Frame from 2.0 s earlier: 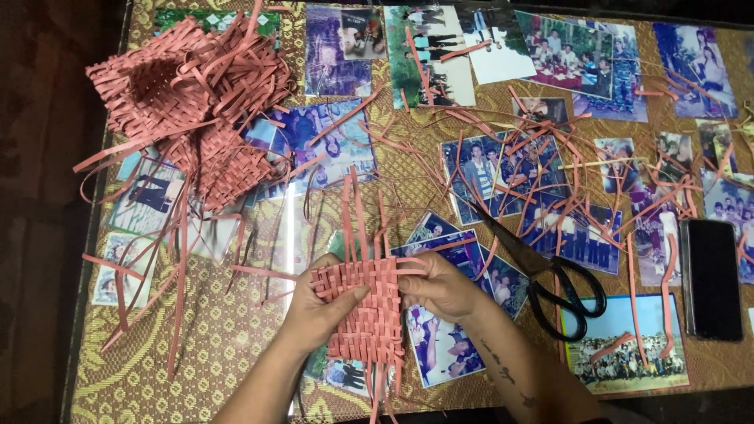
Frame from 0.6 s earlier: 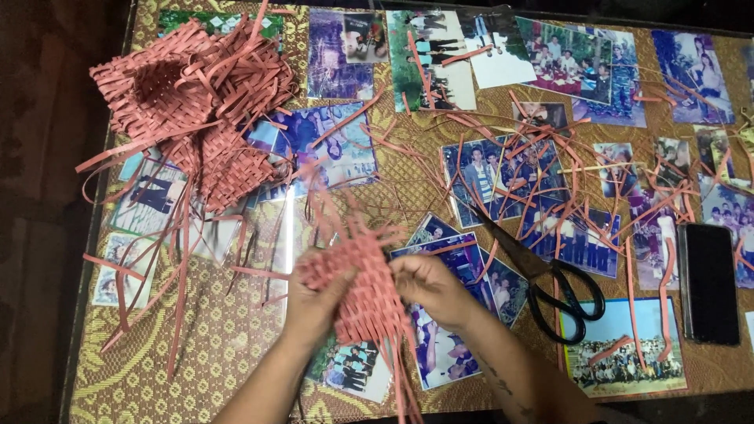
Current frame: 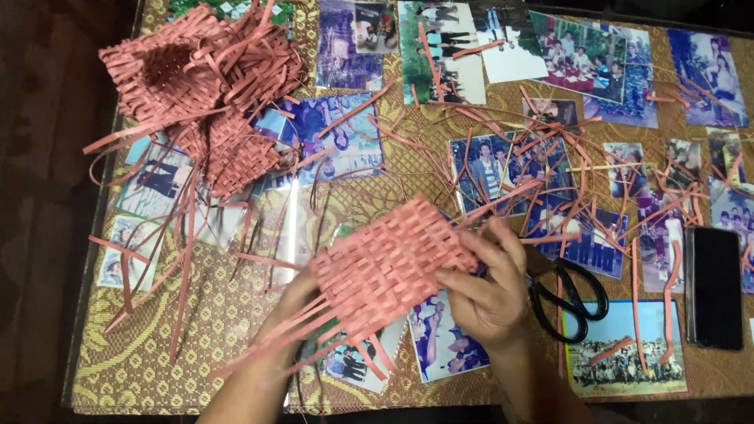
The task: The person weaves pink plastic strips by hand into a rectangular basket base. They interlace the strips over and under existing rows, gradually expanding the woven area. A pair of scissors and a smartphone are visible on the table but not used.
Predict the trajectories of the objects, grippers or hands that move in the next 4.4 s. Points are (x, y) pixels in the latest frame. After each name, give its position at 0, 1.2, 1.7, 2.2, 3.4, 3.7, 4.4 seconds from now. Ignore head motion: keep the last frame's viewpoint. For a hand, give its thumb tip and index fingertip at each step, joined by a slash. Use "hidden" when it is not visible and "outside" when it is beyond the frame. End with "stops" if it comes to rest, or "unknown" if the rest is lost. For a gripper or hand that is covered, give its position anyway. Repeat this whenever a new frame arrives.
flat pink woven basket base: (391, 265) (349, 223) (365, 227) (355, 225) (365, 229) (372, 240) (362, 238)
left hand: (359, 300)/(363, 260) (371, 264)/(369, 256) (381, 269)/(381, 263) (359, 272)/(358, 262) (377, 274)/(377, 258) (388, 287)/(390, 274) (379, 298)/(382, 273)
right hand: (446, 262)/(436, 272) (400, 266)/(411, 237) (394, 269)/(400, 265) (421, 278)/(406, 269) (391, 281)/(395, 277) (388, 298)/(393, 296) (399, 291)/(415, 289)

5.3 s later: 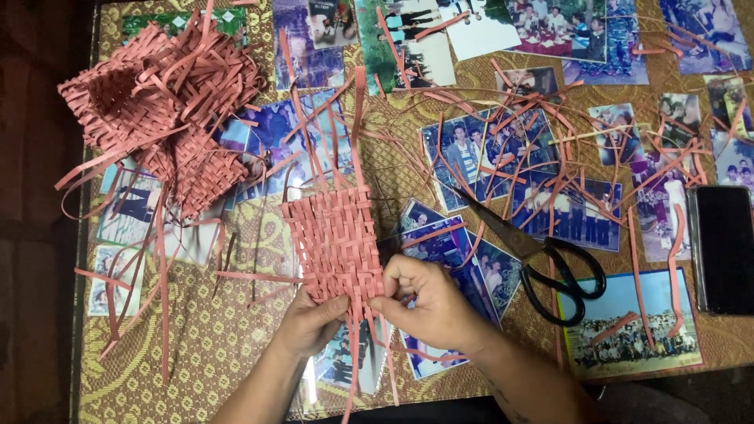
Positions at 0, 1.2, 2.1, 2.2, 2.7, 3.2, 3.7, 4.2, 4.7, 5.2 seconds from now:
flat pink woven basket base: (335, 246) (324, 241) (342, 253) (337, 249) (327, 248) (316, 247) (323, 249) (321, 250) (316, 236) (306, 232)
left hand: (348, 303)/(356, 287) (339, 295)/(342, 278) (357, 299)/(362, 282) (357, 294)/(357, 294) (362, 295)/(361, 272) (345, 297)/(343, 278) (348, 298)/(348, 282) (350, 301)/(347, 277) (346, 293)/(339, 266) (339, 285)/(336, 257)
right hand: (371, 300)/(392, 299) (368, 294)/(373, 297) (382, 301)/(387, 308) (377, 292)/(376, 294) (364, 284)/(381, 285) (375, 287)/(370, 283) (367, 297)/(365, 297) (359, 287)/(365, 295) (361, 287)/(358, 283) (365, 272)/(361, 277)

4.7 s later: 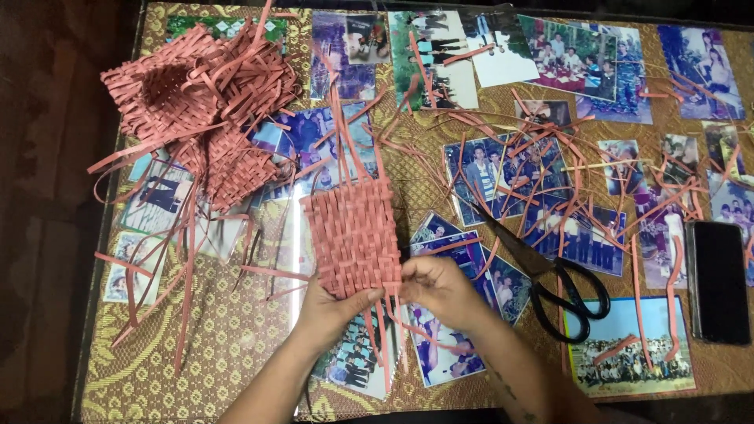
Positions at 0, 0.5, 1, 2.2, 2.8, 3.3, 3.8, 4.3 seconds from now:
flat pink woven basket base: (353, 238) (345, 233) (327, 229) (313, 256) (304, 257) (314, 262) (324, 283) (344, 303)
left hand: (381, 294)/(374, 268) (376, 286)/(372, 259) (358, 275)/(343, 241) (356, 285)/(368, 283) (354, 278)/(367, 290) (363, 281)/(340, 318) (372, 292)/(354, 334) (401, 305)/(385, 261)
right hand: (393, 290)/(390, 286) (397, 276)/(393, 280) (391, 281)/(387, 264) (389, 289)/(390, 289) (381, 295)/(380, 282) (376, 302)/(376, 296) (392, 283)/(388, 283) (409, 270)/(409, 283)

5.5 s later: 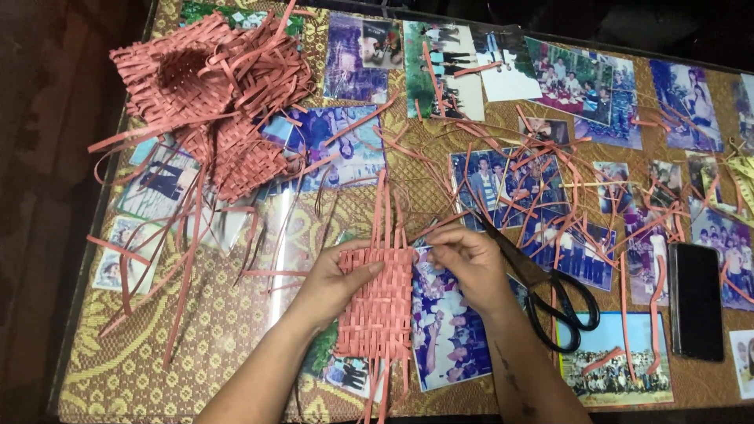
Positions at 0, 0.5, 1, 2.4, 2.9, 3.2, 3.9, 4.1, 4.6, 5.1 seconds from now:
flat pink woven basket base: (376, 303) (374, 296) (377, 305) (380, 326) (378, 330) (379, 324) (375, 316) (376, 319) (381, 320) (383, 324)
left hand: (380, 265)/(381, 240) (375, 264)/(375, 240) (374, 280)/(378, 259) (382, 287)/(391, 278) (388, 291)/(392, 280) (389, 286)/(396, 277) (379, 278)/(379, 266) (382, 281)/(381, 270) stops
right hand: (434, 245)/(432, 245) (404, 268)/(401, 261) (414, 259)/(414, 258) (416, 278)/(424, 283) (417, 284)/(420, 287) (412, 278)/(418, 284) (424, 276)/(418, 270) (420, 281)/(418, 271) (424, 272)/(421, 271) (427, 274)/(423, 271)

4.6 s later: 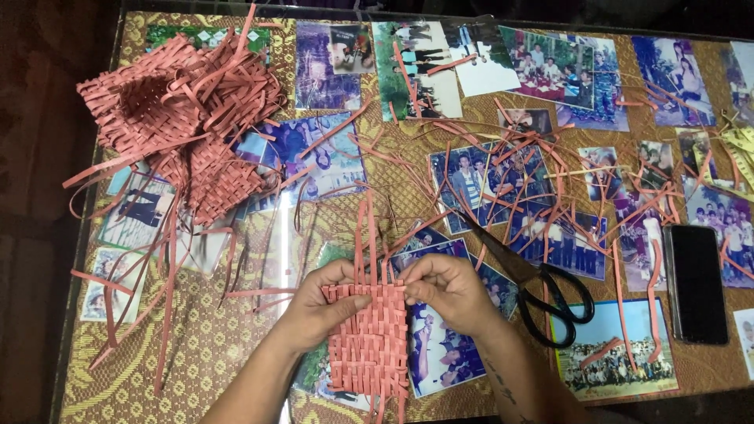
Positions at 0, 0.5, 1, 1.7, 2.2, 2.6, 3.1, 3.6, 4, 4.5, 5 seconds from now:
left hand: (368, 302)/(367, 289) (366, 301)/(364, 287) (369, 304)/(369, 288) (370, 303)/(370, 290) (371, 300)/(370, 287) (373, 301)/(369, 291) (376, 310)/(379, 301) (377, 306)/(376, 301) (369, 304)/(363, 297) (370, 302)/(364, 300) (368, 297)/(369, 291)
right hand: (408, 286)/(406, 285) (410, 288)/(406, 285) (409, 291)/(405, 292) (403, 287)/(404, 291) (403, 287)/(398, 287) (400, 287)/(400, 277) (402, 299)/(407, 296) (395, 293)/(406, 292) (407, 287)/(400, 284) (402, 294)/(400, 298) (394, 281)/(396, 295)

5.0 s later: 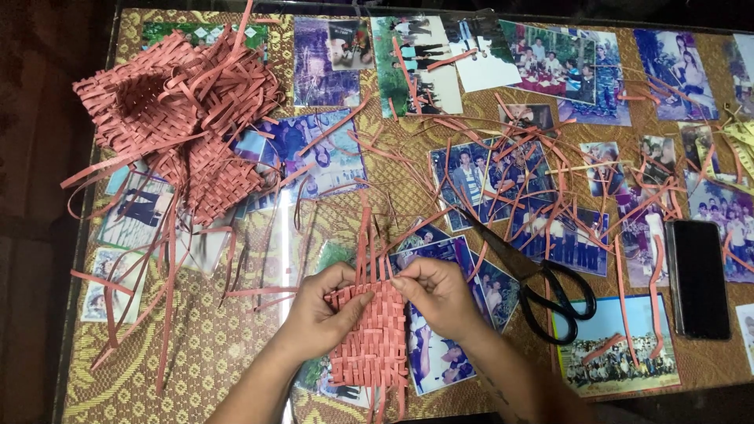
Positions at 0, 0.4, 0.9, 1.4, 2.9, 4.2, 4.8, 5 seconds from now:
flat pink woven basket base: (368, 334) (368, 337) (369, 341) (360, 342) (387, 294) (324, 272) (334, 273) (336, 275)
left hand: (370, 297)/(371, 291) (373, 292)/(369, 290) (381, 297)/(382, 288) (386, 279)/(379, 276) outside (340, 301)/(353, 303) (345, 303)/(356, 297) (347, 312)/(355, 305)
right hand: (395, 281)/(398, 295) (405, 284)/(412, 303) (397, 285)/(392, 277) (386, 280)/(387, 278) (435, 239)/(441, 239) (390, 325)/(382, 322) (389, 304)/(400, 306) (387, 300)/(398, 300)

